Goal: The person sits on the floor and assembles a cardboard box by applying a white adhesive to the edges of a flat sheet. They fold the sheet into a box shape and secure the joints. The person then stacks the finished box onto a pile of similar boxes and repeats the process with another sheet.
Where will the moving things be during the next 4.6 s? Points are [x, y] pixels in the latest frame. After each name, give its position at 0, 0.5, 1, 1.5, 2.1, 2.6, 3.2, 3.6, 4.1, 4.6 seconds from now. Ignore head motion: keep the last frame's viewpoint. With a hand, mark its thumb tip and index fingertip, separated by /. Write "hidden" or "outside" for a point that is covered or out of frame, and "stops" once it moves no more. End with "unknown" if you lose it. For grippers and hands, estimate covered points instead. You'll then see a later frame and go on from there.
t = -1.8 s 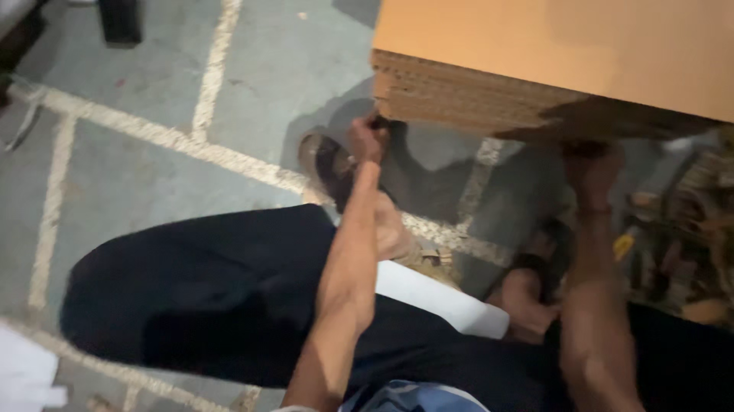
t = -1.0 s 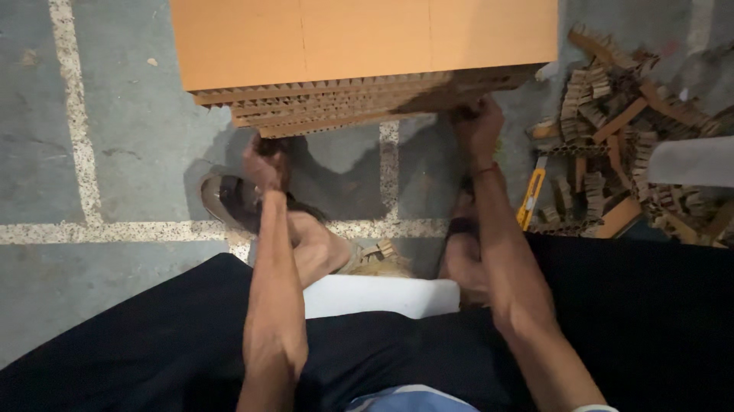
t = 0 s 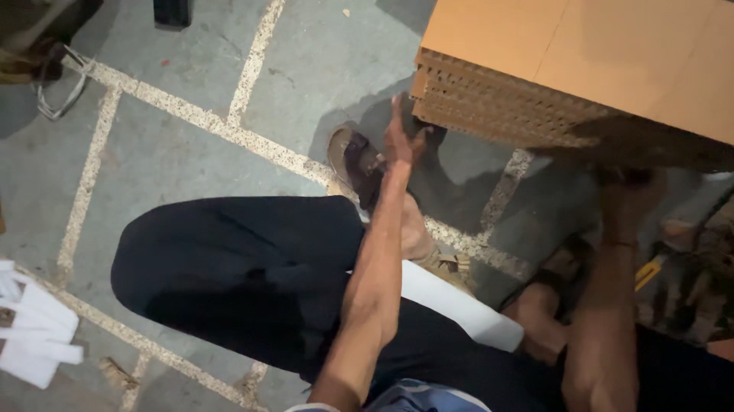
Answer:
large stack of orange honeycomb cardboard panels: [579, 71] [581, 63] [549, 54] [516, 53] [516, 39] [519, 37] [528, 42] [537, 42] [548, 49] [554, 54]
left hand: [426, 129]/[408, 97] [415, 116]/[414, 94] [405, 108]/[406, 101] [418, 117]/[415, 113] [422, 113]/[415, 103] [412, 114]/[410, 99] [419, 112]/[417, 101] [427, 111]/[420, 103] [412, 106]/[412, 96] [439, 118]/[426, 90]
right hand: [610, 158]/[625, 148] [598, 158]/[605, 161] [601, 157]/[618, 150] [608, 159]/[621, 151] [598, 162]/[622, 147] [598, 164]/[629, 144] [606, 160]/[636, 142] [607, 162]/[638, 144] [619, 160]/[686, 138] [619, 159]/[648, 147]

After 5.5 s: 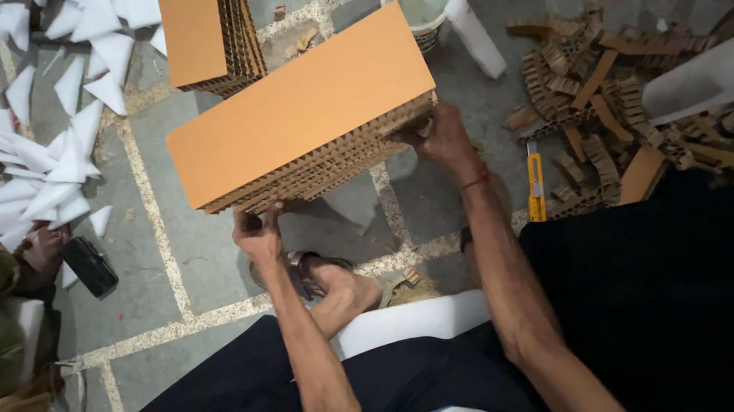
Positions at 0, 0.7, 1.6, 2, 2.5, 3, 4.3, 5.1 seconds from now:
large stack of orange honeycomb cardboard panels: [304, 114] [300, 118] [304, 117] [316, 117] [310, 109] [294, 113] [274, 131] [281, 115]
left hand: [280, 200]/[252, 188] [277, 203]/[251, 192] [279, 200]/[267, 194] [281, 198]/[264, 188] [279, 200]/[254, 187] [244, 197]/[195, 184] [232, 192]/[177, 186] [256, 198]/[217, 190]
right hand: [392, 138]/[402, 105] [397, 137]/[408, 88] [414, 126]/[425, 73] [406, 135]/[446, 45] [397, 126]/[429, 37] [373, 141]/[381, 31] [365, 127]/[346, 67] [361, 109]/[349, 52]

